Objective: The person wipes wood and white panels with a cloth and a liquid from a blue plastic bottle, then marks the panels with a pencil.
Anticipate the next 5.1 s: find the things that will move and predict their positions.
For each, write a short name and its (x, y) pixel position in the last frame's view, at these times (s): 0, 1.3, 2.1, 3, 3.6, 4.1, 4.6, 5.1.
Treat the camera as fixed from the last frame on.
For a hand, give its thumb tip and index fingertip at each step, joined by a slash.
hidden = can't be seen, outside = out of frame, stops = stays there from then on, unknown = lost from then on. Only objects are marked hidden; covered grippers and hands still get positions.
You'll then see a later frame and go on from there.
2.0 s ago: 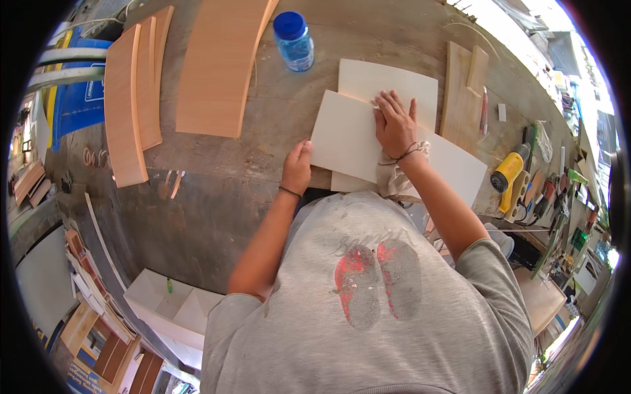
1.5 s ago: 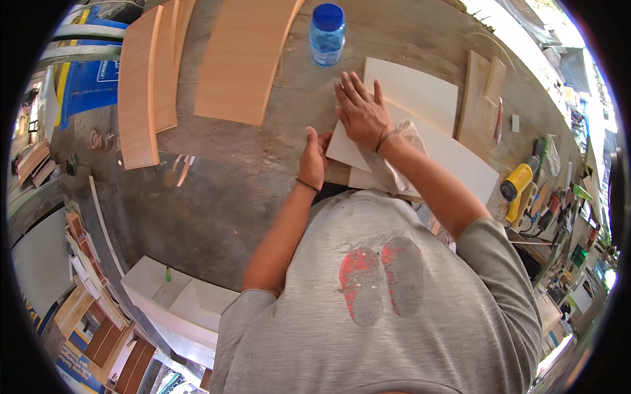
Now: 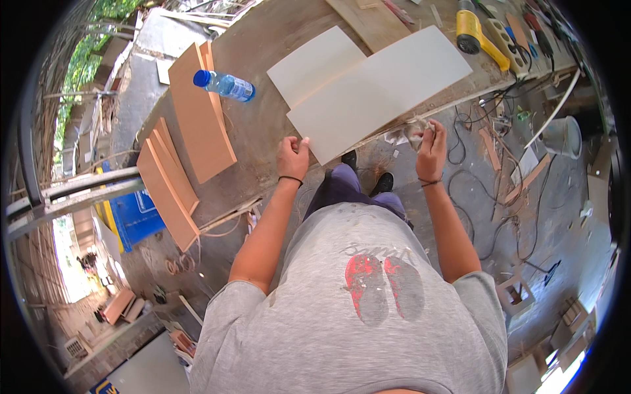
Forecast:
long white and wood-grain panel: (380, 91) (374, 103) (373, 107) (372, 107) (372, 106) (376, 106) (380, 106) (381, 107)
off-white cloth rag: (418, 133) (339, 169) (327, 174) (368, 151) (345, 170) (344, 172) (346, 174) (370, 164)
left hand: (306, 139)/(299, 141) (358, 100)/(344, 77) stops
right hand: (427, 130)/(427, 122) (350, 158)/(351, 156) (321, 183)/(321, 180) (376, 141)/(377, 149) (362, 151)/(363, 158) (357, 152)/(358, 159) (372, 145)/(372, 152) (400, 135)/(399, 143)

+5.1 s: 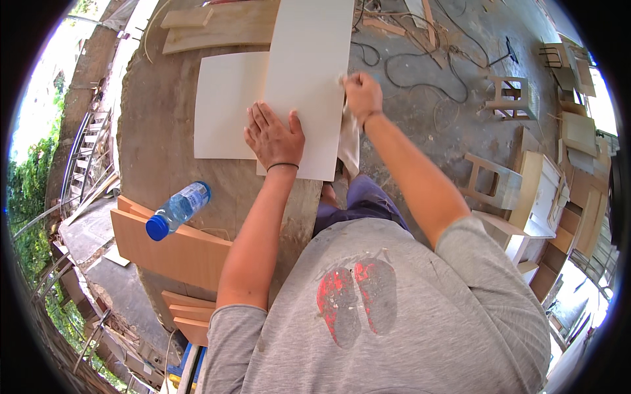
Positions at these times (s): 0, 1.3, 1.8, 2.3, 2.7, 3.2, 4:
off-white cloth rag: (349, 128) (348, 29) (351, 41) (358, 25) (357, 11) (359, 12) (369, 13)
left hand: (293, 113)/(259, 103) (288, 127)/(255, 113) (287, 129)/(255, 115) stops
right hand: (344, 83)/(349, 89) (347, 6)/(350, 10) (344, 14)/(349, 20) (347, 3)/(352, 5) outside outside outside

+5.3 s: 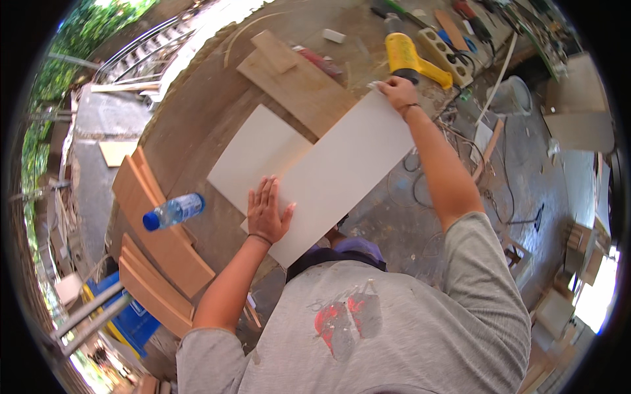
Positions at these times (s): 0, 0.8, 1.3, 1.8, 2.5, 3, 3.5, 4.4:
long white and wood-grain panel: (333, 175) (330, 185) (285, 182) (159, 232) (149, 230) stops
long white and wood-grain panel: (153, 298) (153, 298) (153, 298) (153, 298) (153, 298) (153, 298) (143, 341) (132, 373)
off-white cloth rag: (376, 87) (381, 194) (348, 184) (312, 225) (212, 246) (210, 230) stops
left hand: (291, 206)/(275, 180) (330, 220)/(303, 182) (293, 230)/(287, 211) (172, 276)/(180, 263) (154, 251)/(164, 239) (159, 289)/(153, 301) (182, 316)/(182, 325) (156, 332)/(153, 327)
right hand: (377, 85)/(382, 87) (383, 167)/(375, 166) (342, 175)/(337, 167) (305, 209)/(293, 204) (192, 239)/(183, 225) (234, 249)/(228, 228) (253, 255)/(249, 236) (296, 262)/(301, 241)

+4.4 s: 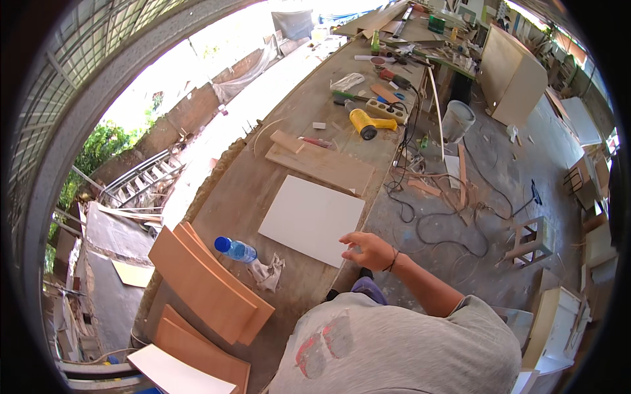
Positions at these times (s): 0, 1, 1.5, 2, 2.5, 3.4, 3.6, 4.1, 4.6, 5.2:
long white and wood-grain panel: (177, 374) (302, 224) (338, 221) (341, 223) (342, 217) (345, 214) (345, 214) hidden hidden hidden
small white block tool: (319, 125) (319, 125) (319, 125) (319, 125) (322, 130) (395, 169) (393, 167) (400, 165) stops
left hand: outside (245, 297)/(258, 261) (298, 259)/(306, 249) (308, 263)/(293, 256) (320, 263)/(295, 254) (337, 235)/(327, 217) (338, 235)/(329, 216) unknown
right hand: (348, 253)/(347, 240) (359, 240)/(349, 228) (360, 227)/(364, 221) (342, 174)/(344, 178) (322, 135)/(318, 123) (399, 165)/(401, 163) (396, 165)/(402, 161) (406, 162)/(406, 161) (403, 165)/(402, 165) (397, 161)/(404, 157)

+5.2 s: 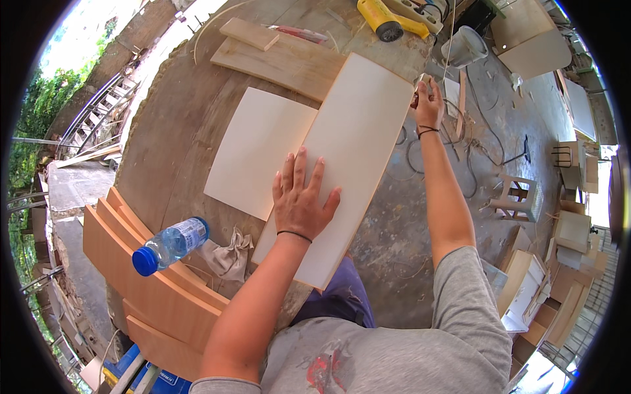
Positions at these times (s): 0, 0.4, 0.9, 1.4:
small white block tool: (422, 83) (418, 87) (413, 102) (383, 174)
right hand: (419, 81)/(426, 77) (417, 85)/(422, 82) (410, 102)/(415, 98) (377, 174)/(387, 162)

